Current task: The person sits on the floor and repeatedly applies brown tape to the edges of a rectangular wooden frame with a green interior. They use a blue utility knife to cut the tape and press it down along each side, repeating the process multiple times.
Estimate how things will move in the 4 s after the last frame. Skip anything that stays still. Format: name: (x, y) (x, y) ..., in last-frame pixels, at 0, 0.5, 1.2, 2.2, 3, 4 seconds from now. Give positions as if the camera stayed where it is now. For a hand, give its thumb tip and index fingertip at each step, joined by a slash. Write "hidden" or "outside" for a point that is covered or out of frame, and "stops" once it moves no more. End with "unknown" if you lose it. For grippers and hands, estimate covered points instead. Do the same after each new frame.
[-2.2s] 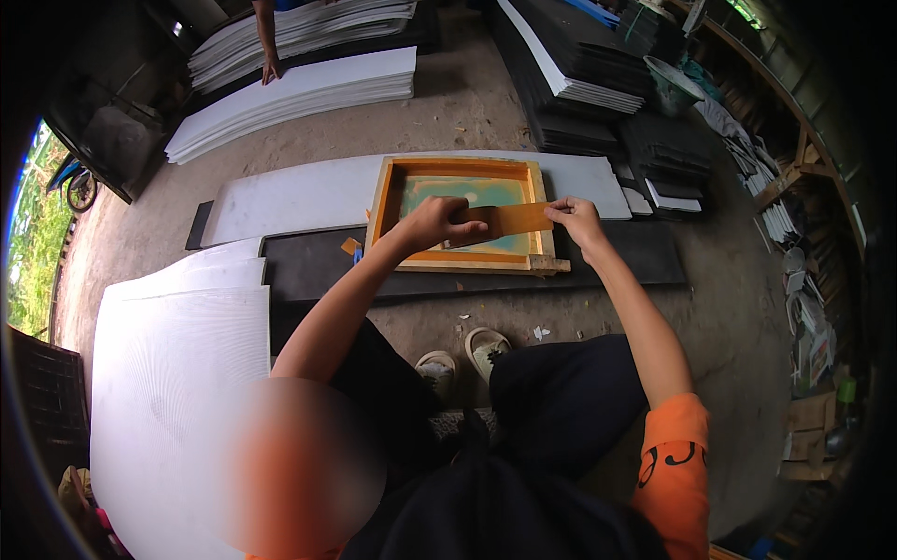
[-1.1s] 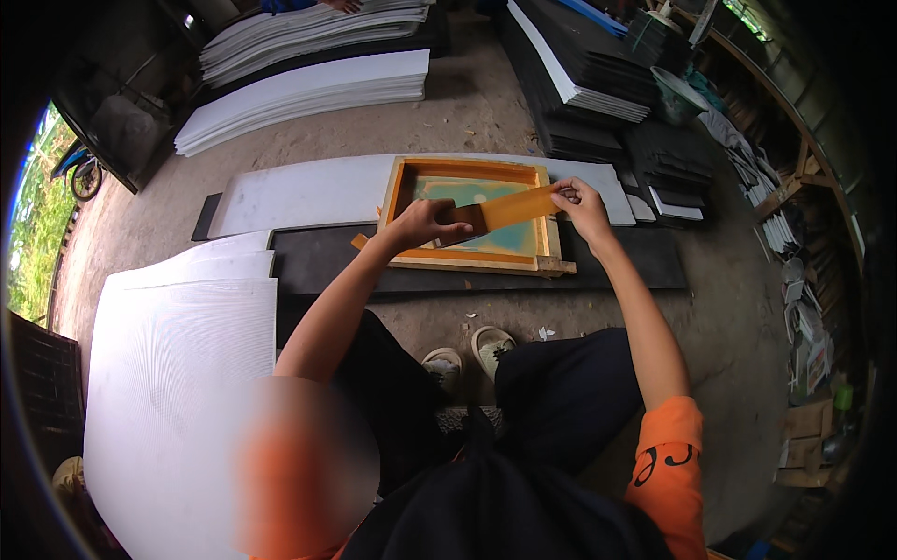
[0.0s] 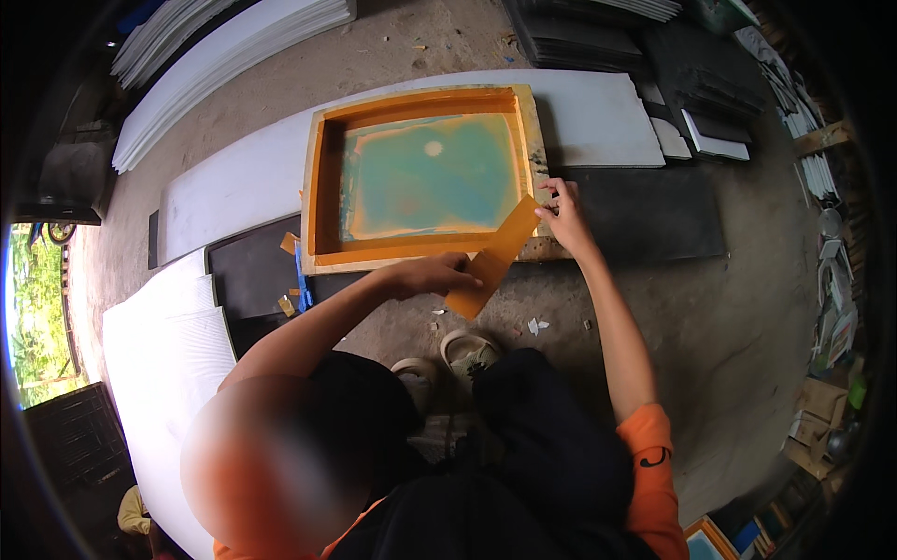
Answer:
roll of brown tape: (467, 295) (537, 321) (531, 323) (508, 307) (360, 279) (393, 277)
strip of brown tape: (519, 225) (532, 248) (527, 248) (516, 223) (458, 162) (492, 177)
left hand: (483, 285)/(477, 279) (544, 339)/(537, 316) (537, 336)/(531, 314) (511, 305)/(512, 294) (375, 302)/(359, 263) (400, 300)/(385, 260)
right hand: (538, 208)/(542, 185) (539, 226)/(539, 207) (532, 226)/(536, 208) (526, 200)/(534, 182) (499, 125)/(512, 78) (524, 137)/(546, 111)

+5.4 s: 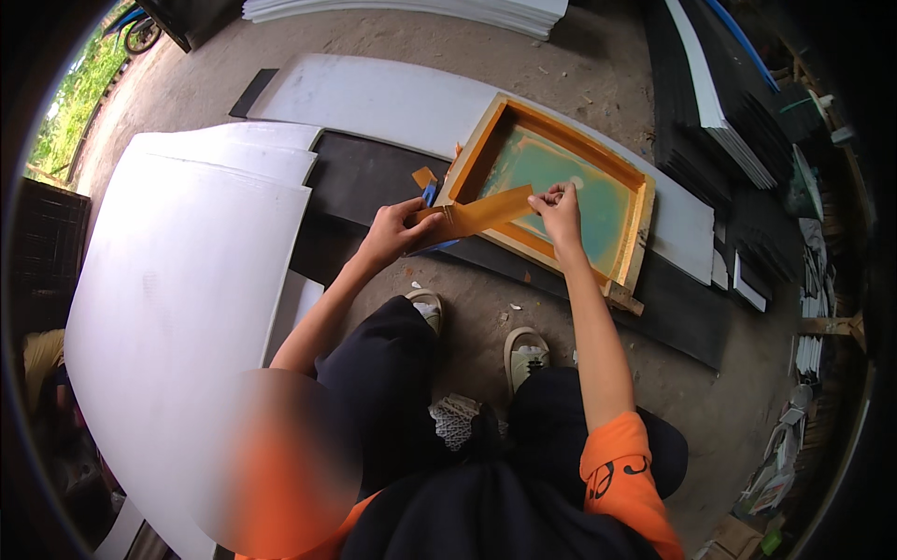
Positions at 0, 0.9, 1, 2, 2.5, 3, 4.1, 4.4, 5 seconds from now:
roll of brown tape: (432, 230) (367, 228) (372, 228) stops
blue utility knife: (429, 195) (429, 195) (429, 195) (429, 195) (429, 195) (429, 195) (427, 233) (422, 230) (423, 237)
strip of brown tape: (506, 204) (432, 216) stops
left hand: (441, 217)/(429, 216) (385, 208)/(370, 218) stops
right hand: (532, 199)/(550, 194) (454, 212)/(467, 204) (453, 212)/(466, 205) (453, 206)/(463, 198) (455, 205)/(471, 195) (426, 197)/(446, 189) (421, 228)/(434, 236) (416, 225)/(428, 232) (419, 240)/(431, 247)

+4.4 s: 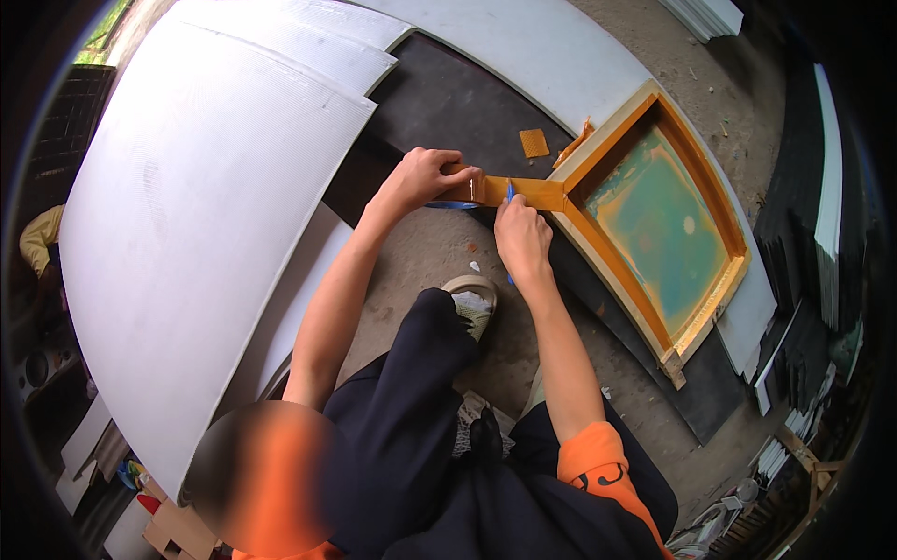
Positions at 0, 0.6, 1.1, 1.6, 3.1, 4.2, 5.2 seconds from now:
roll of brown tape: (457, 188) (456, 188) (459, 188) (455, 187) (467, 114) (465, 128) (465, 128)
blue utility knife: (512, 210) (512, 223) (509, 224) (551, 179) (585, 195) (551, 134) (551, 134)
strip of brown tape: (538, 195) (536, 194) (538, 195) (525, 193) (526, 194) (550, 176) (771, 469)
left hand: (477, 171)/(454, 174) (477, 171)/(454, 175) (480, 171)/(458, 174) (473, 167)/(452, 171) (471, 152)/(463, 131) (462, 144)/(459, 137) (792, 444)/(836, 428)
right hand: (507, 201)/(516, 213) (505, 223)/(515, 236) (505, 221)/(513, 233) (534, 182)/(552, 189) (573, 170)/(583, 179) (556, 172)/(562, 171) (773, 446)/(802, 432)

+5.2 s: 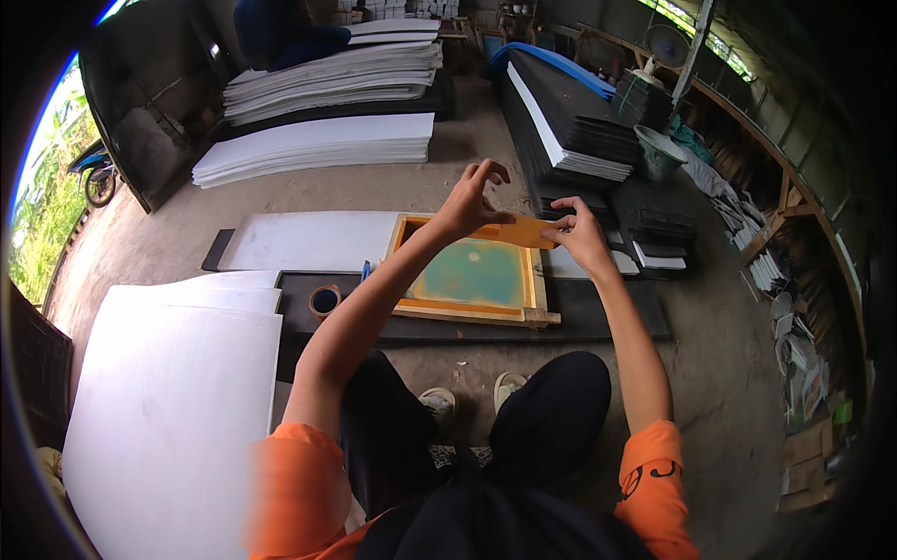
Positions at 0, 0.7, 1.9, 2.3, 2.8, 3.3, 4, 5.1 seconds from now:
strip of brown tape: (527, 231) (548, 293) (548, 294) (542, 297) (538, 290) (531, 307) (531, 321) (533, 320)
left hand: (510, 215)/(501, 179) (525, 264)/(524, 285) (541, 289)/(544, 308) (538, 286)/(532, 297) (540, 276)/(532, 285) (533, 304)/(527, 308) (530, 316)/(528, 319) (526, 322)/(527, 322)
right hand: (539, 233)/(553, 207) (558, 294)/(581, 274) (554, 286)/(569, 275) (554, 306)/(556, 292) (544, 307)/(551, 288) (542, 308)/(542, 301) stops

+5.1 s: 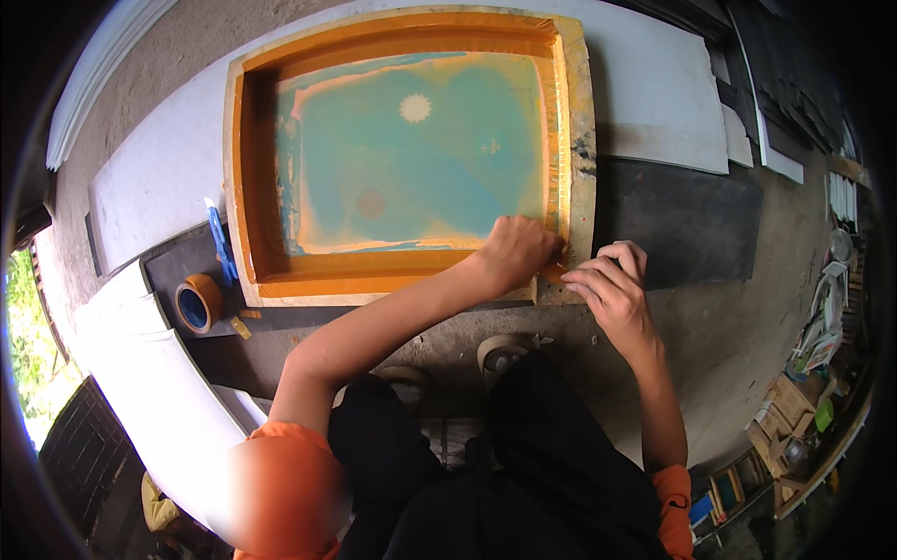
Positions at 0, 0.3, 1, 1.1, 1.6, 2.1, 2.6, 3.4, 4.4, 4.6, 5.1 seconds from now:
left hand: (541, 254)/(543, 251) (543, 255)/(542, 250) (552, 274)/(550, 239) (538, 298)/(556, 239) (530, 288)/(559, 242) (527, 292)/(546, 266) (525, 290)/(552, 248) (522, 286)/(540, 265) (515, 292)/(539, 241) (518, 292)/(549, 244) (521, 294)/(560, 253)
right hand: (574, 287)/(576, 278) (571, 290)/(574, 282) (573, 292)/(574, 285) (572, 292)/(573, 285) (572, 294)/(569, 286) (575, 294)/(568, 287) (572, 307)/(583, 270) (575, 269)/(578, 276) (561, 275)/(566, 279) stops

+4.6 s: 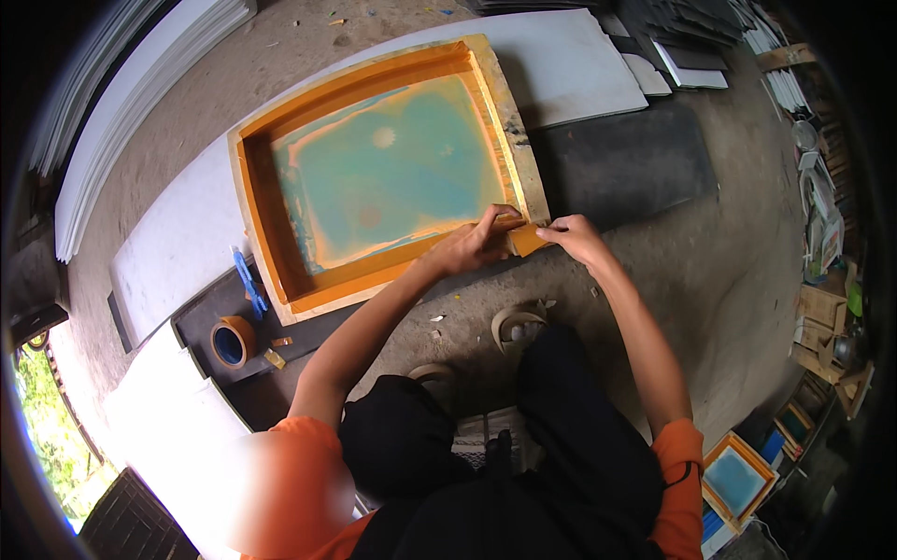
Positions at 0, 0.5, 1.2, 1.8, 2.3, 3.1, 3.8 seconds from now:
left hand: (506, 259)/(516, 209) (508, 258)/(526, 212) (518, 277)/(538, 219) (510, 309)/(536, 262) (524, 284)/(530, 242) (524, 210)/(509, 226) (541, 243)/(527, 231)
right hand: (538, 233)/(546, 238) (538, 238)/(545, 247) (560, 277)/(566, 287) (550, 221)/(560, 199) (545, 224)/(552, 203) (551, 228)/(553, 206) (561, 243)/(558, 223)

